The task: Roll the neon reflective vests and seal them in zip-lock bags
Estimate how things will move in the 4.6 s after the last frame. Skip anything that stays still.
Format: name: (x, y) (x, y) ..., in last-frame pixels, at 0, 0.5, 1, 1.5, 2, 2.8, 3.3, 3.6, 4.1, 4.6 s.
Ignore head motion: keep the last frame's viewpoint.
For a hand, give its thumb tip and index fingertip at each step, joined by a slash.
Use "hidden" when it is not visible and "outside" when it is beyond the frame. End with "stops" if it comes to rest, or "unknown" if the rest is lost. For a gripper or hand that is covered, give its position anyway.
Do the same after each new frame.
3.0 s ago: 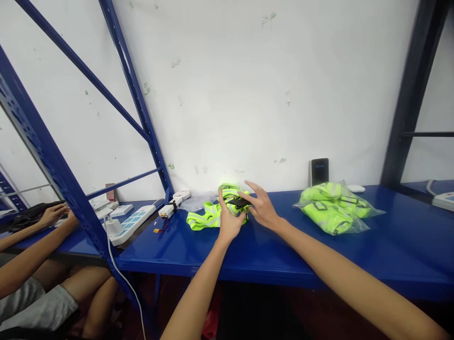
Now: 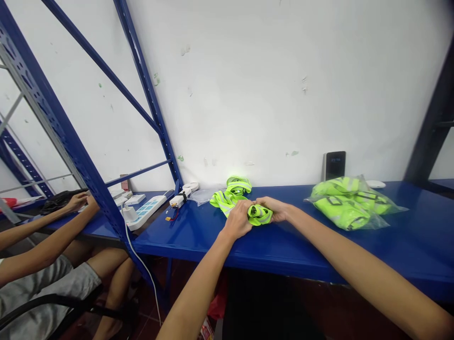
neon reflective vest: (247, 208) (236, 202) (242, 198) (241, 202) (240, 206) (245, 205) (245, 204) (248, 210) (245, 212) (241, 210)
left hand: (252, 217)/(255, 204) (244, 207)/(236, 196) (252, 213)/(233, 187) (254, 214)/(230, 186) (247, 208)/(235, 201) (256, 216)/(238, 188) (257, 214)/(231, 185) (261, 218)/(247, 196) (247, 204)/(235, 197) (232, 195)/(231, 199)

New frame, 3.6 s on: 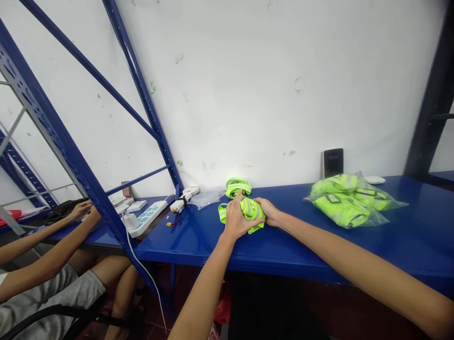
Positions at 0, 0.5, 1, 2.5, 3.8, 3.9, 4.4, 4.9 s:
neon reflective vest: (248, 212) (245, 213) (241, 212) (250, 201) (239, 200) (240, 199) (244, 206) (246, 206)
left hand: (261, 219)/(246, 197) (247, 206)/(235, 199) (231, 198)/(231, 202) (247, 209)/(241, 195) (244, 208)/(237, 197) (246, 210)/(241, 199) (247, 212)/(245, 201) (246, 214)/(242, 195)
right hand: (251, 201)/(248, 206) (247, 202)/(245, 208) (241, 223)/(237, 197) (256, 197)/(245, 193) (240, 215)/(241, 189) (241, 214)/(242, 185) (243, 213)/(236, 198) (245, 211)/(244, 197)

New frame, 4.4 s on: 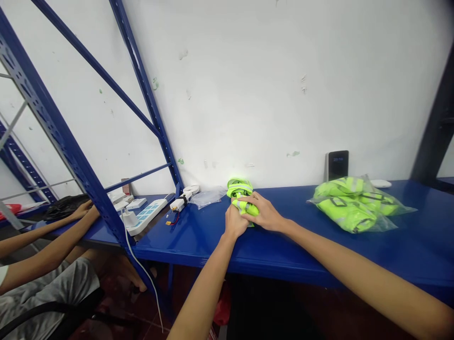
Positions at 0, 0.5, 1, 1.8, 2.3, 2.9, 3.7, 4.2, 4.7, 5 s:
neon reflective vest: (245, 207) (247, 207) (250, 209) (249, 210) (247, 204) (255, 207) (258, 209) (244, 205) (248, 205) (249, 202)
left hand: (248, 213)/(245, 202) (246, 216)/(243, 195) (250, 219)/(243, 192) (251, 219)/(245, 194) (246, 212)/(236, 192) (259, 217)/(248, 192) (258, 222)/(246, 193) (249, 213)/(232, 190) (246, 209)/(233, 188) (215, 201)/(211, 192)
right hand: (244, 215)/(237, 199) (246, 213)/(245, 198) (247, 216)/(243, 196) (247, 215)/(241, 196) (247, 209)/(248, 192) (252, 198)/(253, 191) (251, 194)/(245, 200) (240, 218)/(239, 194) (244, 210)/(241, 201) (248, 205)/(247, 198)

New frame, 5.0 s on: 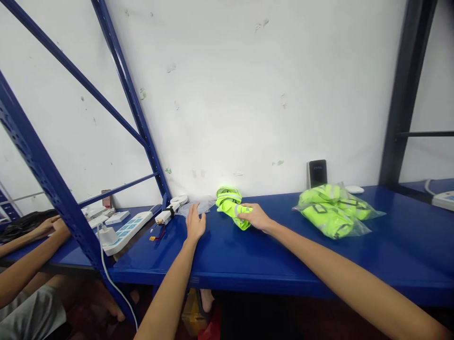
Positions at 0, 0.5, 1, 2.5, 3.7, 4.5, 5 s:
neon reflective vest: (238, 212) (241, 212) (236, 207) (247, 214) (245, 217) (240, 218) (240, 222)
clear zip-lock bag: (198, 207) (194, 222) (197, 227) (214, 223) (217, 225) (222, 224) (227, 227)
left hand: (204, 213)/(200, 203) (212, 216)/(205, 209) (222, 221)/(210, 221) (237, 226)/(233, 202) (243, 234)/(235, 206) (244, 233)/(234, 204) (244, 234)/(239, 207)
right hand: (237, 216)/(236, 209) (244, 216)/(241, 202) (245, 221)/(232, 215) (247, 209)/(243, 208) (246, 203)/(243, 212) (242, 204)/(241, 204) (239, 208)/(235, 210)

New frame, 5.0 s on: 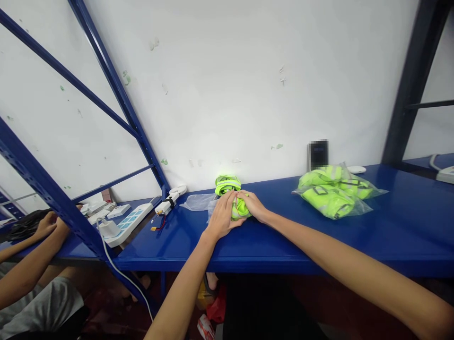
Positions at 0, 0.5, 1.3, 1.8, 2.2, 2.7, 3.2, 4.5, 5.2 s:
neon reflective vest: (239, 208) (236, 211) (222, 214) (220, 212) (218, 212) (226, 214) (233, 226) stops
clear zip-lock bag: (226, 212) (226, 215) (227, 215) (227, 213) (226, 212) (229, 212) (232, 224) stops
left hand: (244, 219)/(238, 193) (240, 224)/(232, 194) (253, 228)/(249, 207) (247, 217)/(242, 201) (250, 217)/(240, 195) (239, 193)/(238, 188) (235, 195)/(231, 203) (233, 195)/(235, 198) (233, 197)/(235, 200)
right hand: (237, 194)/(234, 196) (244, 212)/(235, 204) (241, 214)/(241, 207) (243, 205)/(247, 204) (244, 192)/(248, 204) (241, 205)/(244, 207) (241, 207)/(241, 207) (242, 204)/(242, 208) (242, 203)/(241, 207)

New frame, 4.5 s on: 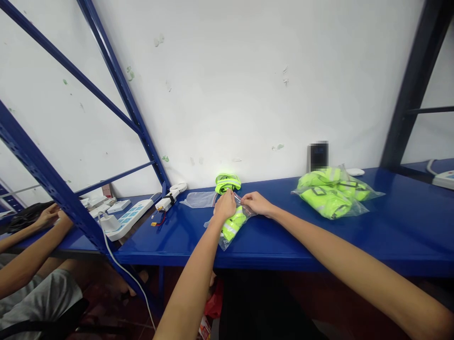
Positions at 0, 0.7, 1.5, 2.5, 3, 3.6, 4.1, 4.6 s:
neon reflective vest: (233, 224) (233, 223) (233, 224) (236, 230) (235, 228) (240, 228) stops
clear zip-lock bag: (232, 222) (232, 222) (232, 223) (236, 231) (236, 228) (240, 228) stops
left hand: (233, 194)/(234, 196) (233, 196)/(234, 198) (235, 198)/(236, 200) (239, 205)/(235, 208) (229, 204)/(226, 206) (235, 207)/(234, 209) stops

